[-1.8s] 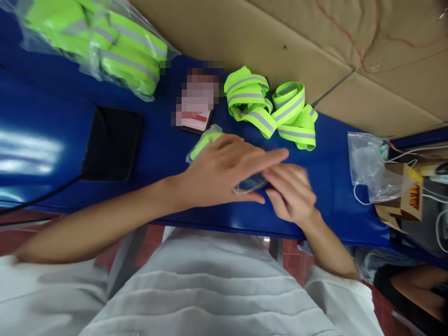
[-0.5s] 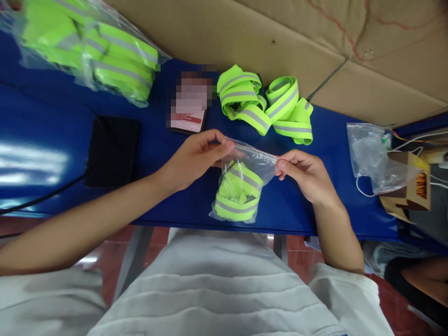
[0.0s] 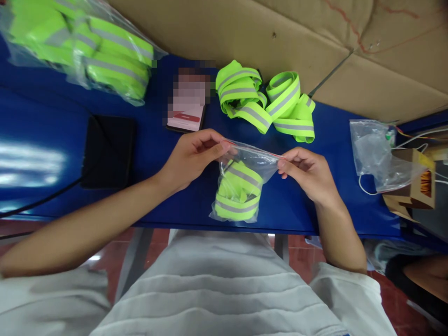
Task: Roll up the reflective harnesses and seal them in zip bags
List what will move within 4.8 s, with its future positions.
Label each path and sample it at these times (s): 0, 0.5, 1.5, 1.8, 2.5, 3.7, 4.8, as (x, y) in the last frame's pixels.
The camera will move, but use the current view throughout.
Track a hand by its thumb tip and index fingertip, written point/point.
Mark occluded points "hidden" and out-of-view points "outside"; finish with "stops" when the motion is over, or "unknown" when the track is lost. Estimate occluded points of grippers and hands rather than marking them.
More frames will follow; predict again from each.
clear zip bag with rolled neon harness: (240, 185) (239, 187) (236, 194) (232, 197) (232, 206) (233, 212) (233, 210)
left hand: (235, 144)/(230, 149) (237, 147)/(231, 152) (242, 161)/(235, 159) (237, 162)/(231, 164) (243, 174)/(237, 175) (248, 180)/(248, 178) (251, 176)/(247, 175)
right hand: (278, 162)/(281, 164) (277, 162)/(283, 166) (271, 171)/(271, 169) (268, 174)/(268, 173) (258, 179)/(260, 178) (255, 180)/(256, 181) (253, 179)/(255, 179)

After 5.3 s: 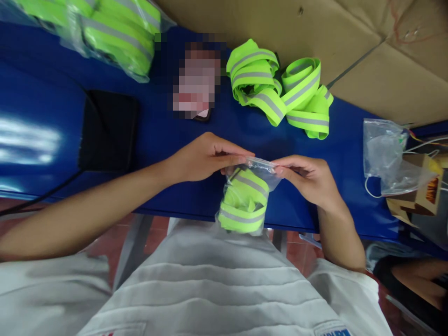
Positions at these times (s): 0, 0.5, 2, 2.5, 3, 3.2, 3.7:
clear zip bag with rolled neon harness: (244, 197) (250, 203) hidden outside outside outside outside
neon reflective harness with black buckle: (307, 97) (307, 97) (307, 97) (307, 97) (307, 97) (307, 97) (316, 112)
left hand: (252, 164)/(255, 163) (243, 173)/(262, 154) unknown
right hand: (272, 172)/(269, 168) (285, 175)/(274, 165) (263, 173)/(259, 155) (261, 174)/(255, 158) (269, 171)/(262, 159) (289, 155)/(288, 139) (326, 136)/(328, 117)

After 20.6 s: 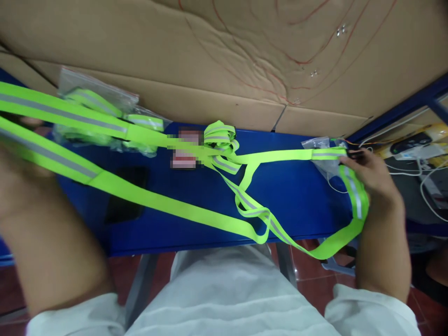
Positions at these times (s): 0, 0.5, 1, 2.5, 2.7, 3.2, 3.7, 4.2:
neon reflective harness with black buckle: (234, 177) (238, 180) (248, 186) (245, 203) (244, 204) (244, 202) (261, 194) (241, 197)

